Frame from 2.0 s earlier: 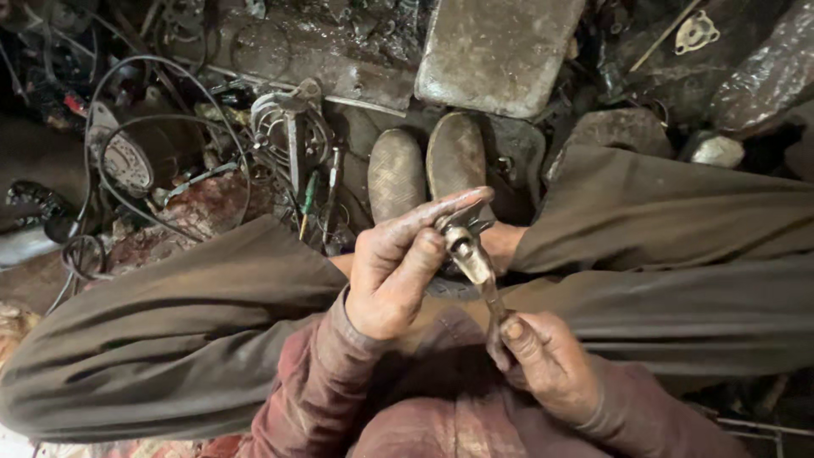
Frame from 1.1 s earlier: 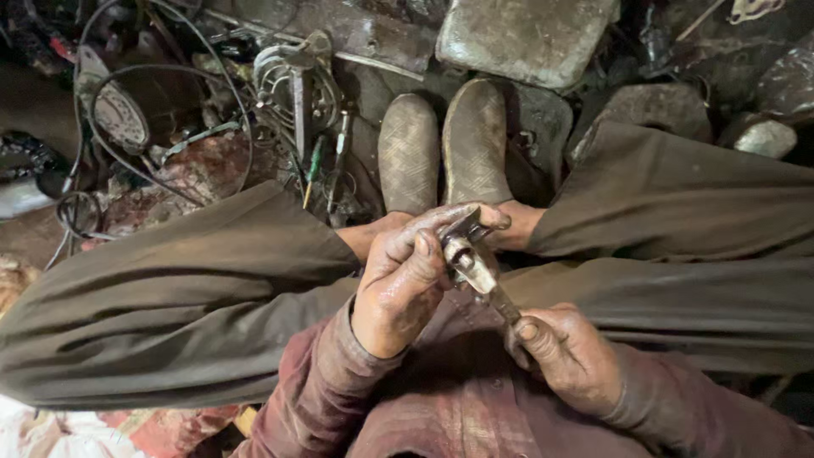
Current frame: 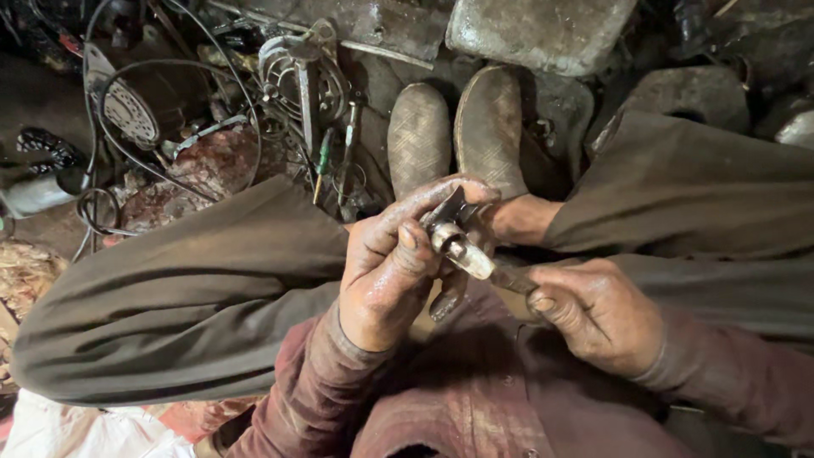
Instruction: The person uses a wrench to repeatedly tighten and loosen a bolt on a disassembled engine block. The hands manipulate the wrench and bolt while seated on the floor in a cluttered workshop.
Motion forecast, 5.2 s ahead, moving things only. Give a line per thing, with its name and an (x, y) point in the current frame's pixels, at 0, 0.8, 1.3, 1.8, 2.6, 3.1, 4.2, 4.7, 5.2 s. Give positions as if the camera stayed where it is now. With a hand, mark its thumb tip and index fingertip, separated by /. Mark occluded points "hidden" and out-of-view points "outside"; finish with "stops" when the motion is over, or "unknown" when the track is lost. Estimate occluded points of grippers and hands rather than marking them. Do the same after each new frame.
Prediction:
offset ring wrench: (504, 276) (612, 83) (622, 96) (620, 89) (674, 110) (663, 116) (634, 102) (653, 81) outside
small metal bracket with bolt: (446, 219) outside outside outside outside (568, 7) outside outside outside
left hand: (412, 224)/(476, 193) (580, 11)/outside (567, 13)/outside (562, 7)/outside (554, 19)/outside (553, 28)/outside (553, 13)/outside outside outside
right hand: (533, 296)/(536, 302) (631, 67)/(601, 134) (612, 132)/(601, 88) (607, 146)/(617, 74) (660, 168)/(673, 115) (649, 180)/(638, 132) (637, 158)/(658, 116) (662, 143)/(682, 113) (732, 52)/outside

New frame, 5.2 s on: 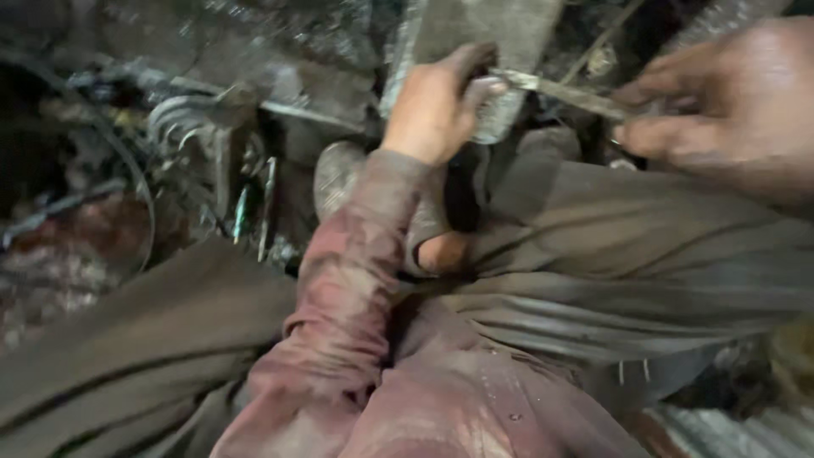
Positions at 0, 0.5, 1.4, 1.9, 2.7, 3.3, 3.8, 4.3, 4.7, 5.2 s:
offset ring wrench: (595, 104) (618, 171) (623, 129) (638, 110) (654, 133) (590, 183) (546, 173) (563, 172) (541, 149) (512, 125)
small metal bracket with bolt: (487, 71) (495, 117) (495, 117) (494, 105) (493, 86) (493, 89) (473, 86) (470, 91) (470, 91) hidden
left hand: (495, 89)/(492, 47) (636, 181)/(640, 113) (620, 128)/(626, 95) (608, 121)/(607, 59) (498, 121)/(512, 65) (499, 113)/(498, 61) (486, 106)/(484, 49) (574, 181)/(599, 151) (581, 136)/(581, 109) (395, 76)/(378, 53)
right hand: (627, 150)/(642, 103) (662, 216)/(658, 184) (655, 138)/(668, 109) (685, 121)/(692, 98) (659, 183)/(660, 157) (587, 234)/(597, 215) (556, 227)/(563, 175) (564, 206)/(570, 210) (535, 173)/(549, 184) (523, 161)/(540, 169)

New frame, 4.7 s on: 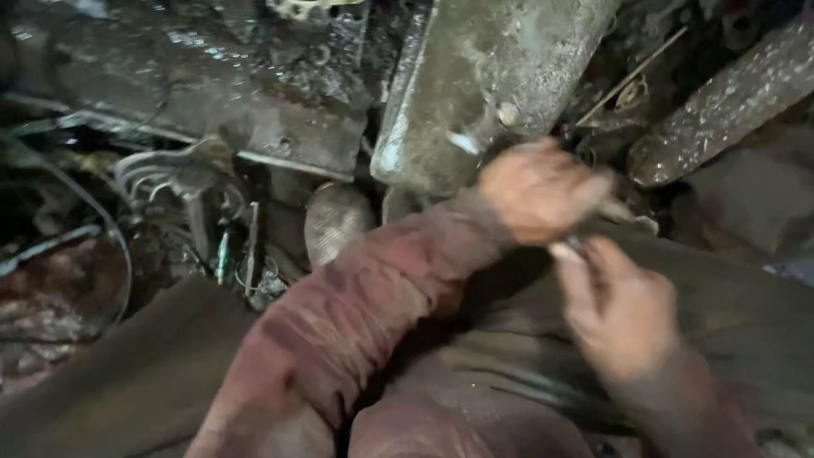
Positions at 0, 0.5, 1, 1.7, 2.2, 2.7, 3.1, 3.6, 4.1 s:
offset ring wrench: (560, 223) (530, 190) (519, 260) (584, 242) (585, 245) (579, 261) (595, 278) (589, 257) (587, 271)
small metal bracket with bolt: (468, 141) hidden hidden (361, 83) (346, 62) (546, 167) (534, 167) (544, 153) (529, 162)
left hand: (604, 211)/(608, 182) (407, 133)/(389, 108) (380, 56)/(333, 32) (374, 105)/(358, 83) (381, 81)/(365, 59) (556, 157)/(568, 152) (554, 154)/(567, 146) (546, 159)/(555, 140) (537, 176)/(546, 127)
right hand: (551, 253)/(565, 264) (539, 233)/(556, 239) (525, 306)/(535, 303) (565, 291)/(553, 269) (566, 297)/(558, 275) (561, 310)/(555, 281) (582, 334)/(593, 294) (570, 308)/(578, 274) (573, 320)/(589, 281)

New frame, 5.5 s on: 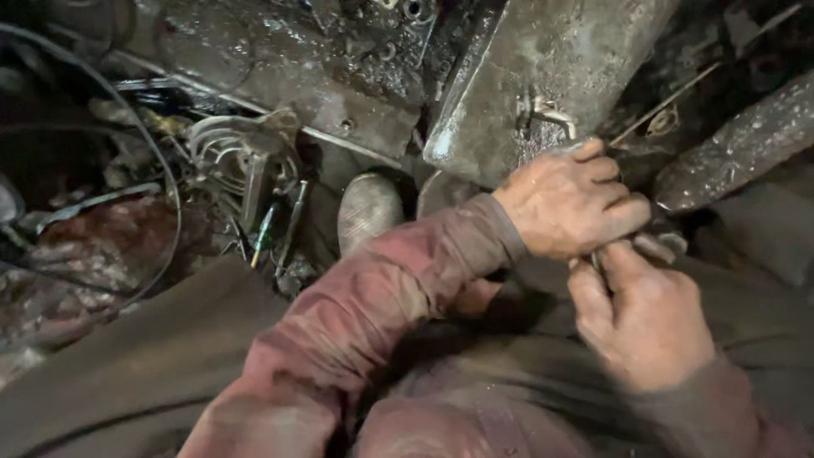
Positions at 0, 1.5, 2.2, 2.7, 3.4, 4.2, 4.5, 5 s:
offset ring wrench: (585, 204) (560, 191) (585, 203) (612, 223) (581, 195) (583, 217) (572, 228) (548, 246)
small metal bracket with bolt: (530, 112) (513, 92) (515, 101) (528, 117) (519, 126) (507, 138) stops
left hand: (606, 228)/(626, 205) (504, 83)/(505, 65) (504, 123)/(511, 85) (515, 129)/(525, 93) (525, 162)/(566, 83) (607, 223)/(618, 197) (603, 229)/(605, 207) (609, 220)/(585, 199)
right hand: (572, 266)/(579, 257) (551, 249)/(552, 193) (575, 263)/(576, 212) (604, 272)/(602, 231) (590, 255)/(603, 230) (590, 298)/(594, 252) (573, 302)/(585, 268) (559, 294)/(570, 261)

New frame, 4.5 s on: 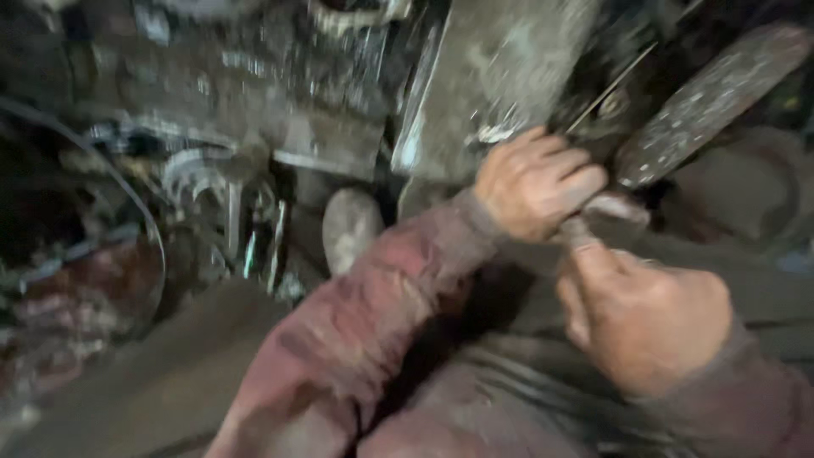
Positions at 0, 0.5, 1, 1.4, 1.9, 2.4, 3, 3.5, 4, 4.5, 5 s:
offset ring wrench: (560, 210) (537, 230) (547, 183) (542, 173) (531, 163) (511, 174) (531, 190) (579, 218) (583, 221) (679, 209) (688, 209)
small metal bracket with bolt: (490, 130) (490, 130) (490, 130) (490, 130) hidden hidden (388, 69) (533, 121) (524, 138) (529, 137) (533, 137)
left hand: (591, 208)/(592, 185) (597, 198)/(571, 178) (584, 173)/(596, 149) (590, 163)/(586, 137) (538, 162)/(543, 134) (336, 33)/(298, 18) (354, 65)/outside (498, 113)/(505, 54) (516, 130)/(518, 111) (501, 177)/(502, 165) (474, 163)/(485, 133)
right hand: (566, 286)/(576, 250) (552, 279)/(560, 244) (561, 267)/(567, 220) (550, 249)/(558, 201) (539, 223)/(539, 182) (520, 218)/(526, 214) (536, 249)/(530, 251) (568, 283)/(574, 247) (579, 259)/(584, 227) (647, 240)/(638, 232) (650, 242)/(641, 235)

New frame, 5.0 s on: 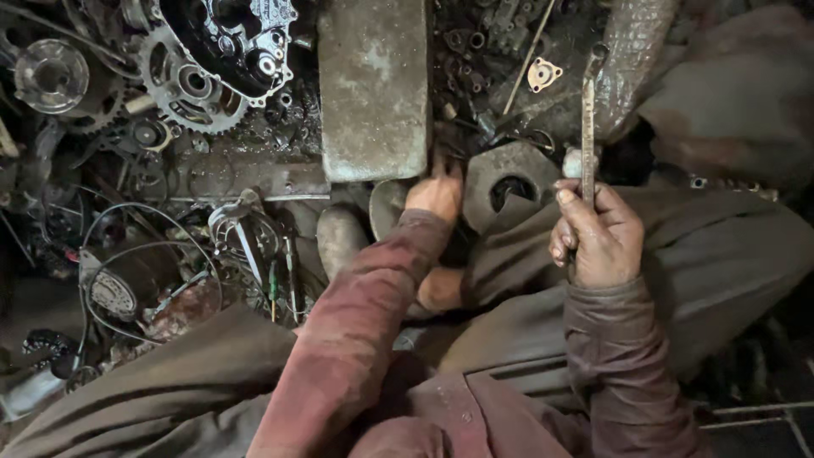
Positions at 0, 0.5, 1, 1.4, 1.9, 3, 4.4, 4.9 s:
offset ring wrench: (588, 150) (528, 194) (454, 189) (451, 190) (438, 190) (491, 140) (458, 151) (441, 166)
small metal bracket with bolt: (393, 148) (398, 147) (364, 135) (376, 138) (364, 136) (345, 125) (379, 107) (369, 105)
left hand: (450, 188)/(453, 161) (400, 166)/(391, 132) (385, 152)/(364, 123) (402, 154)/(373, 122) (391, 146)/(365, 121) (381, 144)/(371, 94) (393, 118)/(392, 77) (386, 123)/(384, 84)
right hand: (564, 195)/(559, 192) (525, 250)/(515, 219) (468, 239)/(463, 208) (465, 234)/(465, 223) (441, 225)/(451, 215) (515, 174)/(523, 165) (471, 197)/(484, 196) (444, 219)/(452, 190)

